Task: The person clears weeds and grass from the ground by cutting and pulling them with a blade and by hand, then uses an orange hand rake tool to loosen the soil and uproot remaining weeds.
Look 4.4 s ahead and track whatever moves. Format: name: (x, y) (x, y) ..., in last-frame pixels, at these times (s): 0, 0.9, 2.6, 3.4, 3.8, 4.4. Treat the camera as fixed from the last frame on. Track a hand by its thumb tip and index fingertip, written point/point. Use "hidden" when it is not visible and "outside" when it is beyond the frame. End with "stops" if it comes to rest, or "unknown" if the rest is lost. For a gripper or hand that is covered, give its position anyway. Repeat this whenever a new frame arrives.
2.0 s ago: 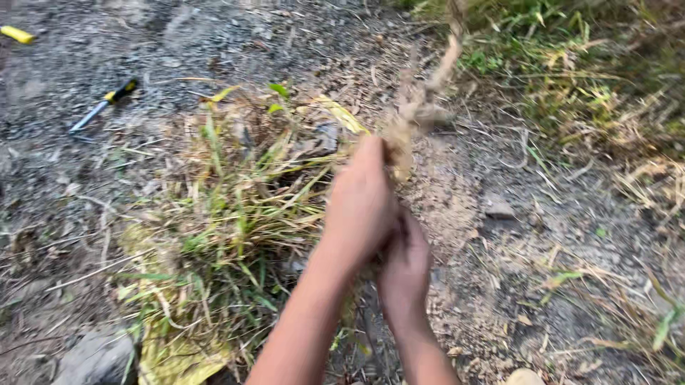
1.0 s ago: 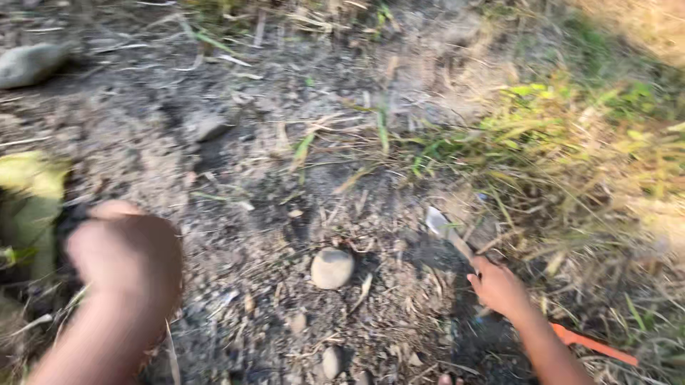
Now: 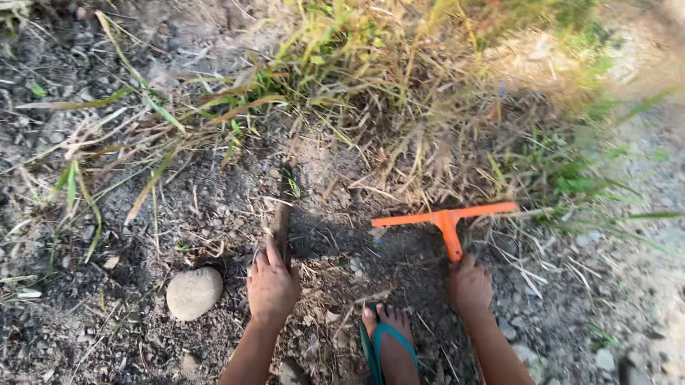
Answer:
curved dark machete blade: (281, 221) (387, 245) (430, 201) (429, 199) (498, 213) (503, 164)
orange hand rake: (446, 221) (546, 268) (546, 268) (546, 268) (546, 268) hidden
long brown woody root: (364, 302) hidden (386, 230) (384, 198) (382, 180) (382, 180)
left hand: (296, 268)/(265, 236) (398, 287)/(404, 275) (381, 256)/(390, 263) (350, 205)/(343, 205) (390, 232)/(384, 213) (447, 193)/(432, 176)
right hand: (455, 264)/(472, 262) (385, 251)/(385, 262) (385, 219)/(385, 237) (445, 203)/(445, 187) (519, 228)/(515, 218) (513, 172)/(505, 163)

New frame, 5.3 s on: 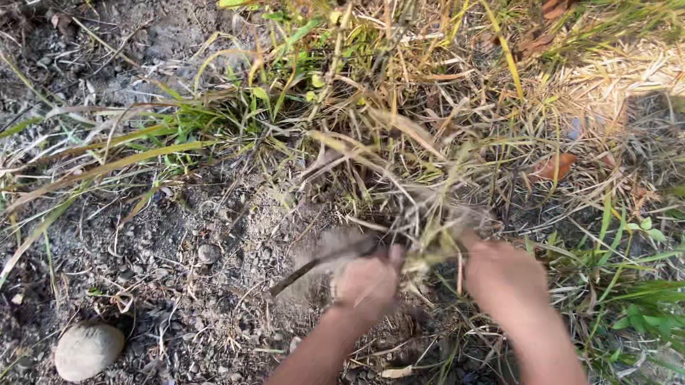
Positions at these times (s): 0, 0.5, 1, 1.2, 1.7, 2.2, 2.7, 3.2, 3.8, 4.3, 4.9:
curved dark machete blade: (483, 240) (452, 231) hidden hidden hidden hidden hidden hidden hidden hidden outside
bunch of dry grass: (417, 251) (375, 215) (403, 277) (396, 238) (318, 209) (427, 246) (397, 268) (332, 281) (348, 288) (123, 312) outside
left hand: (406, 297)/(390, 268) (358, 233)/(360, 208) (380, 310)/(377, 308) (401, 268)/(403, 262) (330, 224)/(322, 227) (413, 283)/(400, 289) (385, 282)/(387, 270) (309, 293)/(309, 291) (315, 305)/(311, 298) (100, 367)/(97, 348) outside
right hand: (485, 256)/(464, 241) (471, 250)/(455, 238) (462, 248)/(451, 236) (456, 251)/(455, 250) (453, 246)/(446, 232) (461, 244)/(465, 248) (466, 244)/(460, 228) (450, 238)/(449, 237) (443, 236)/(445, 235) (348, 346)/(308, 290) outside

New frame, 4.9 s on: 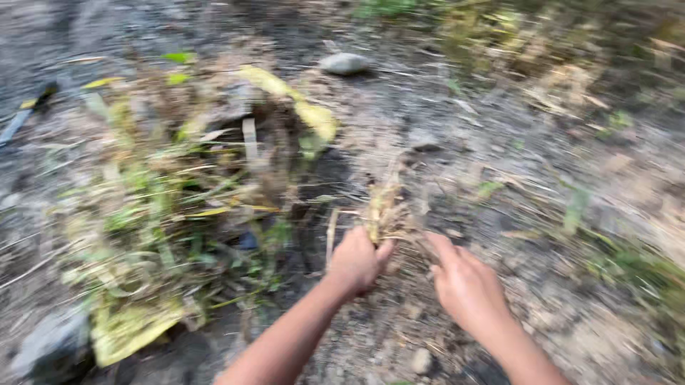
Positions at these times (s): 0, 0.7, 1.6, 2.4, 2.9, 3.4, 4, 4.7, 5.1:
curved dark machete blade: (428, 251) (524, 312) outside outside outside outside stops
long brown woody root: hidden hidden outside (565, 377) outside outside outside outside (540, 347)
left hand: (388, 242)/(362, 239) (362, 193)/(356, 176) outside (547, 381)/(540, 374) outside outside outside outside (528, 355)/(529, 350)
right hand: (434, 269)/(428, 230) (535, 334)/(524, 287) outside outside outside outside outside outside outside

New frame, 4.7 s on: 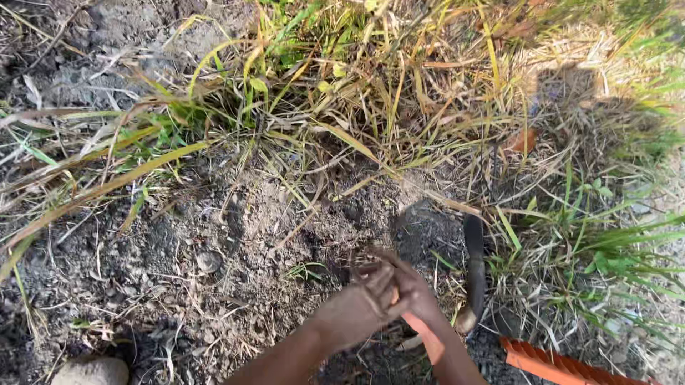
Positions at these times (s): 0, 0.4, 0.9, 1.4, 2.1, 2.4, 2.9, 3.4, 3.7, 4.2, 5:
long brown woody root: (375, 280) (274, 275) (363, 348) (323, 308) (345, 331) (344, 329) (314, 319) (310, 336) (354, 343) (349, 337) (348, 329)
left hand: (381, 305)/(399, 292) (284, 278)/(282, 269) (361, 319)/(379, 338) (288, 356)/(305, 308) (349, 343)/(358, 357) (343, 337)/(350, 355) (300, 358)/(295, 333) (317, 370)/(309, 363) outside (310, 290)/(300, 253) (355, 324)/(354, 333)
right hand: (384, 271)/(371, 269) (372, 309)/(362, 307) (355, 303)/(345, 319) (338, 275)/(329, 293) (338, 281)/(337, 293) (341, 282)/(339, 294) (339, 269)/(328, 282) (342, 266)/(337, 273) (376, 275)/(378, 281) (396, 274)/(404, 268) (356, 292)/(351, 296)

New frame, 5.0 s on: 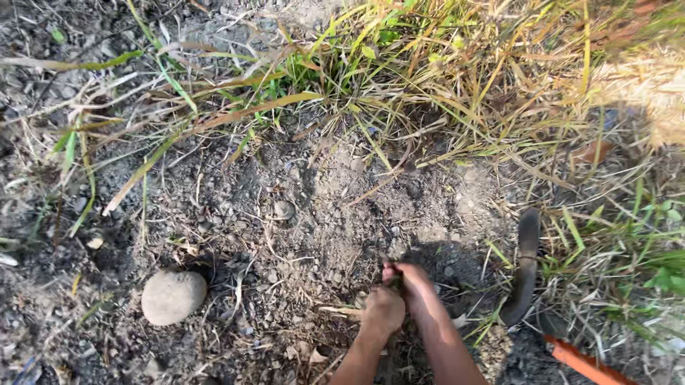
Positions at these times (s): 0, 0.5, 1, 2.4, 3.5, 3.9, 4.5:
curved dark machete blade: (527, 263) (527, 263) (537, 242) outside (308, 170) (338, 128) hidden
long brown woody root: (394, 287) (406, 311) (317, 246) hidden hidden hidden hidden
bunch of long green grass: (257, 94) (257, 94) (257, 94) (257, 94) (257, 94) (240, 100) (256, 102)
left hand: (399, 285)/(394, 295) (395, 321)/(374, 310) (306, 256)/(298, 246) outside (263, 183)/(243, 167) (296, 138)/(244, 121) (279, 154)/(278, 152)
right hand: (400, 260)/(395, 262) (395, 272)/(379, 289) (506, 270)/(545, 264) (74, 381)/(24, 359) (325, 169)/(320, 169) (362, 140)/(355, 146) (327, 132)/(333, 138)

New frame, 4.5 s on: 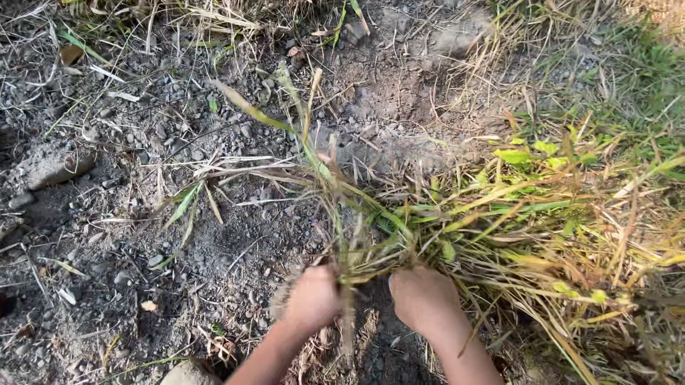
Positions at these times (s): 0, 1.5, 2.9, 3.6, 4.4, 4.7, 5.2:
curved dark machete blade: hidden (410, 294) (453, 255) (459, 291) (465, 323) (461, 334) (447, 328)
bunch of long green grass: (348, 235) (299, 230) (415, 178) (239, 149) (371, 197) (376, 200) (382, 202)
left hand: (343, 279)/(341, 272) (295, 254)/(293, 248) (417, 220)/(412, 206) (288, 187)/(290, 188) (363, 242)/(346, 236) (365, 245)/(353, 240) (370, 250)/(362, 241)
right hand: (403, 288)/(405, 294) (428, 321)/(419, 309) (462, 268)/(449, 269) (468, 288)/(457, 286) (466, 343)/(455, 338) (464, 353)/(455, 347) (451, 322)/(439, 325)

